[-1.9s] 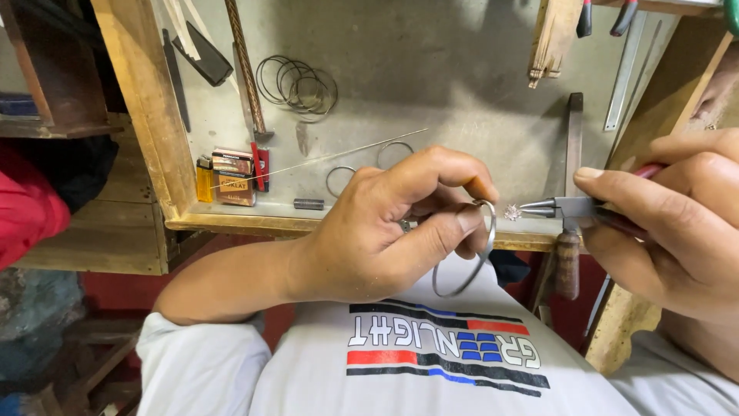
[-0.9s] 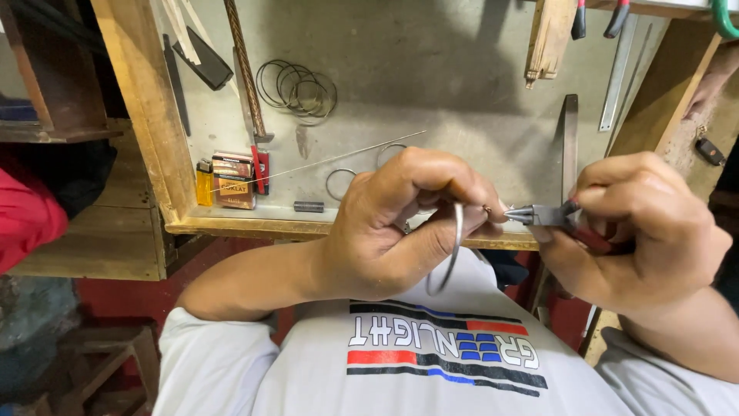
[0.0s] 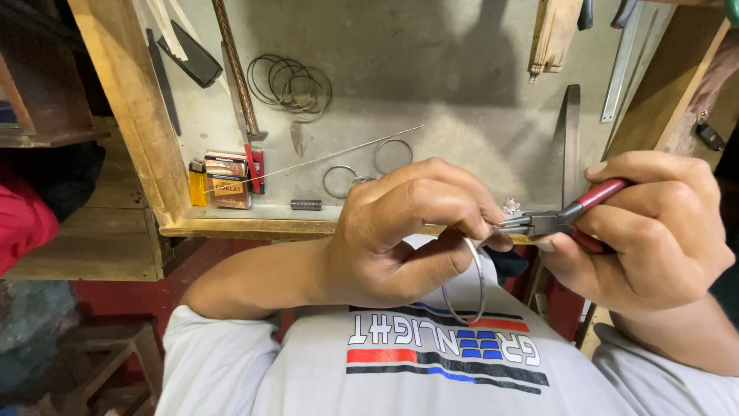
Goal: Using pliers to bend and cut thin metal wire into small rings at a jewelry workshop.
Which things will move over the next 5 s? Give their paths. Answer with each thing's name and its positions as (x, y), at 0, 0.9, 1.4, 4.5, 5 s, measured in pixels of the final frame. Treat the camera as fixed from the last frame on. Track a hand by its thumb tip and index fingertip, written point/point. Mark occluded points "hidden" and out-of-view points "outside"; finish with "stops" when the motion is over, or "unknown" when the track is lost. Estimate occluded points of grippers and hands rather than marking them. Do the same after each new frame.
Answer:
large open silver wire ring: (464, 277) (450, 279) (467, 266) (478, 269) (481, 270)
left hand: (473, 250)/(479, 227) (474, 243)/(470, 239) (476, 236)/(475, 218) (477, 250)/(456, 228) (476, 255)/(457, 231)
right hand: (550, 241)/(585, 215) (549, 246)/(586, 224) (580, 245)/(620, 217) unknown

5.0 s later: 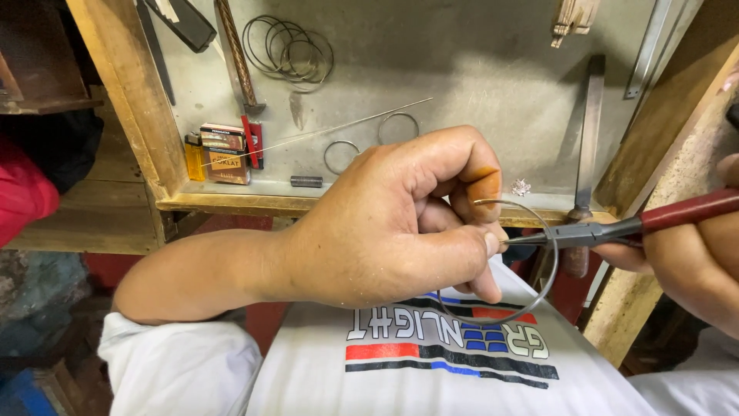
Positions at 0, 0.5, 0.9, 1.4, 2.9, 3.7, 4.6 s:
red-handled round-nose pliers: hidden (612, 228) (620, 219) (607, 226) (588, 211) (604, 218) (598, 228)
large open silver wire ring: (499, 262) (503, 269) (500, 273) (488, 276) (503, 276) (496, 287) (492, 306)
left hand: (494, 245)/(474, 219) (484, 243)/(476, 227) (486, 238)/(469, 222) (498, 255)/(479, 229) (487, 251)/(475, 263) (478, 251)/(487, 247) (476, 269)/(491, 263)

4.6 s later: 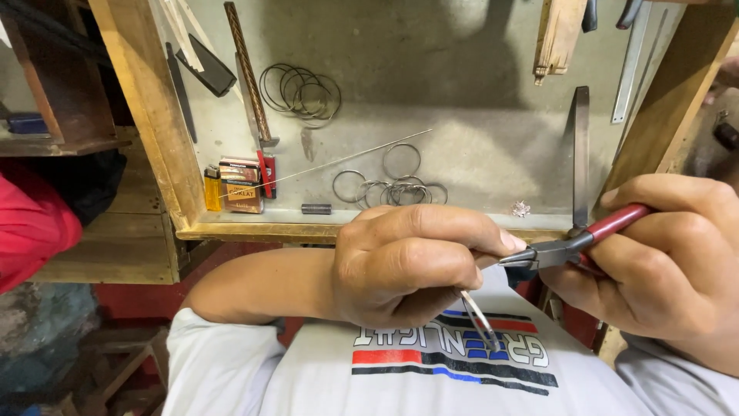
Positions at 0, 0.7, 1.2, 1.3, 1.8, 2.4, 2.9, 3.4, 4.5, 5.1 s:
red-handled round-nose pliers: (577, 245) (566, 245) (554, 244) (550, 244) (546, 246) (538, 244) (549, 243) (568, 237) (564, 233) (559, 246)
large open silver wire ring: (477, 314) (479, 310) (481, 306) (482, 305) (479, 305) (482, 300) (470, 321) (456, 317) (476, 318) (505, 257)
left hand: (461, 282)/(475, 277) (461, 290)/(466, 276) (457, 291)/(457, 271) (457, 279)/(456, 272) (455, 281)/(454, 274) (460, 265)/(450, 274) (460, 293)/(452, 278) (463, 283)/(456, 279) (451, 300)/(464, 279) (479, 288)/(479, 283)
right hand: (545, 266)/(595, 240) (537, 276)/(586, 248) (529, 271)/(579, 253) (528, 273)/(576, 253) (526, 269)/(578, 265) (518, 262)/(566, 263) (527, 268)/(573, 250) (555, 255)/(594, 236) (543, 250)/(604, 229) (512, 321)/(526, 255)

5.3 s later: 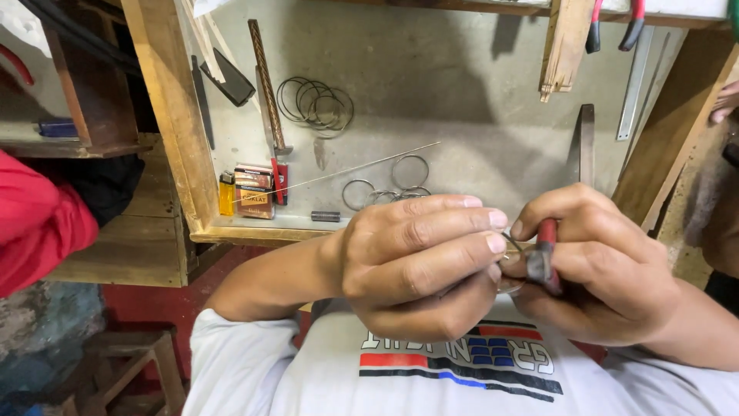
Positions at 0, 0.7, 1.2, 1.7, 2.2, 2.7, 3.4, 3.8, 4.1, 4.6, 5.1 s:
red-handled round-nose pliers: (544, 254) (571, 247) (594, 226) (599, 235) (551, 233) (583, 236) (583, 236) (585, 234) (582, 266) (591, 242) (600, 210)
large open silver wire ring: (513, 260) (511, 226) (477, 257) (492, 276) (498, 279) (497, 291) (490, 295) (492, 295) (510, 248) (533, 233) (541, 236)
left hand: (489, 284)/(487, 279) (483, 225)/(506, 197) (493, 229)/(494, 213) (518, 251)/(519, 231) (511, 246)/(514, 231) (509, 255)/(503, 242) (502, 264)/(501, 247) (504, 261)/(500, 243) (504, 250)/(504, 249) (509, 243)/(513, 195) (516, 254)/(521, 189)
right hand: (517, 297)/(522, 261) (556, 324)/(549, 260) (577, 217)/(602, 193) (560, 206)/(557, 190) (566, 209)/(546, 192) (574, 279)/(605, 241) (572, 259)/(607, 240) (576, 259)/(608, 236) (550, 346)/(571, 273) (548, 262)/(560, 244) (561, 238)/(569, 229)

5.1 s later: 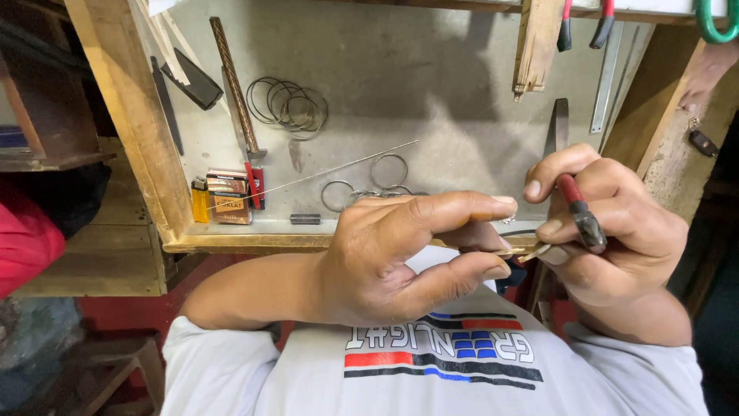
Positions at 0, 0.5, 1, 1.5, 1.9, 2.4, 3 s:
red-handled round-nose pliers: (581, 214) (593, 220) (601, 229) (577, 240) (539, 222) (542, 234) (540, 237)
large open silver wire ring: (523, 245) (534, 243) (536, 244) (519, 197) (505, 183) (511, 196) (512, 195)
left hand: (499, 268)/(501, 203) (503, 271)/(514, 230) (503, 269)/(509, 258) (481, 233)/(487, 225) (476, 232)/(476, 221) (477, 242)/(478, 231) (470, 254)/(481, 234)
right hand: (543, 243)/(551, 233) (559, 248)/(556, 233) (555, 256)/(560, 233) (586, 269)/(573, 248) (548, 257)/(544, 240) (546, 263)/(548, 248) (547, 264)/(547, 248)

